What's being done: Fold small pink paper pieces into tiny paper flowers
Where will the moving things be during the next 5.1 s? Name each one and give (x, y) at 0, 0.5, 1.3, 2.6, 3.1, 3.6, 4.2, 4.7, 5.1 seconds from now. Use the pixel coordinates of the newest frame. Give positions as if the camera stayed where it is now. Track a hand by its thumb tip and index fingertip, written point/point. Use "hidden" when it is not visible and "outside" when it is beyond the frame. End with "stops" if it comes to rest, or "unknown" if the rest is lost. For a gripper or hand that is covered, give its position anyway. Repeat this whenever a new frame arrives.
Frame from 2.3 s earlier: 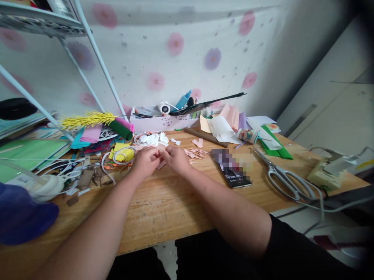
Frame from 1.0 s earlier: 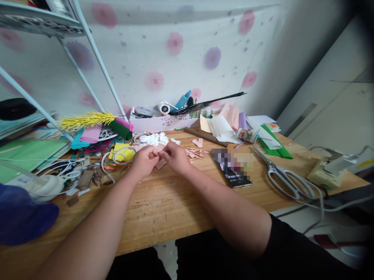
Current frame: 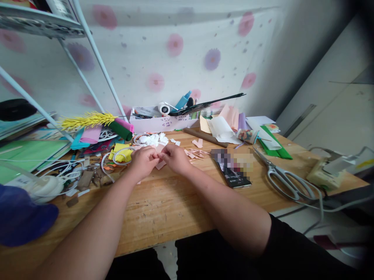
small rolled pink paper piece: (160, 156) (160, 154) (152, 149) (161, 153) stops
left hand: (159, 158)/(157, 161) (160, 158)/(159, 161) (155, 151)/(156, 150) (164, 156)/(162, 156) (161, 155)/(159, 155) (163, 157)/(165, 154) (162, 155)/(164, 157) (161, 154)/(163, 156) (162, 154)/(162, 155)
right hand: (160, 154)/(163, 157) (162, 152)/(165, 156) (189, 144)/(189, 145) (163, 153)/(163, 153) (164, 154)/(163, 153) (163, 154)/(164, 153) (164, 153)/(163, 153) stops

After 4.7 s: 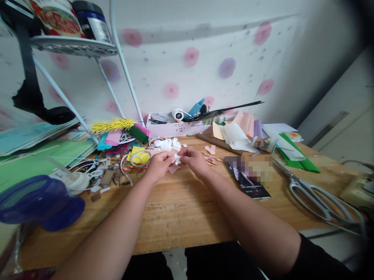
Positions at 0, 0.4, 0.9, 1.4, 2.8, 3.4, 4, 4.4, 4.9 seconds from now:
left hand: (177, 158)/(177, 160) (178, 158)/(177, 159) (179, 160)/(178, 161) (176, 160)/(176, 164) (177, 156)/(181, 158) (171, 154)/(172, 156) stops
right hand: (182, 160)/(180, 157) (181, 159)/(180, 158) (182, 158)/(179, 157) (177, 160)/(176, 160) (178, 155)/(175, 155) (178, 156)/(181, 159) (183, 150)/(190, 159) (181, 154)/(183, 160) (180, 154)/(182, 161)

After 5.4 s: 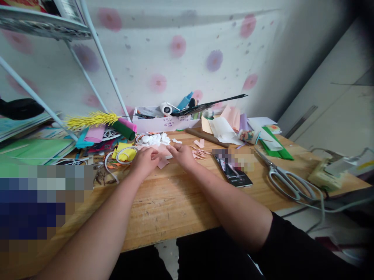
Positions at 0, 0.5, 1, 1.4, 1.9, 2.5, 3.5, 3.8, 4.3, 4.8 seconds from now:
left hand: (159, 158)/(157, 154) (166, 163)/(159, 156) (161, 160)/(160, 161) (159, 154)/(159, 158) (162, 152)/(162, 155) (165, 153)/(163, 157) (164, 154)/(166, 155) (164, 153)/(166, 155) (165, 153)/(165, 157) (166, 157)/(165, 159)
right hand: (169, 147)/(177, 156) (168, 150)/(167, 154) (168, 149)/(168, 153) (169, 151)/(166, 149) (166, 153)/(166, 153) (165, 154)/(164, 153) stops

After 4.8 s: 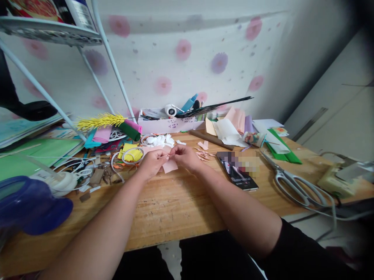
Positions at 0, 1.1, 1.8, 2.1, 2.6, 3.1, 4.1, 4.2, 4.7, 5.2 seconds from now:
small pink paper square: (169, 165) (171, 165) hidden hidden (166, 159) (171, 159) (167, 154) stops
right hand: (170, 157)/(171, 156) (171, 160)/(171, 158) (165, 162)/(160, 159) (148, 176)/(145, 172) (250, 175)/(244, 175) (244, 174)/(239, 172) (170, 156)/(169, 155) stops

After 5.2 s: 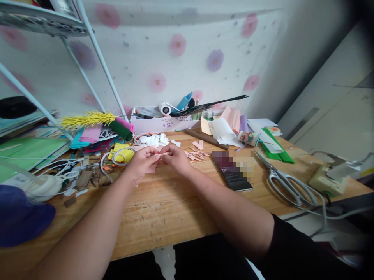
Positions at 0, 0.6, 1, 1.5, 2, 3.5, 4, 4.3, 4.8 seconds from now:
left hand: (161, 157)/(160, 155) (161, 156)/(159, 155) (160, 155)/(159, 154) (160, 155)/(157, 154) (159, 153)/(160, 157) (159, 157)/(158, 160) stops

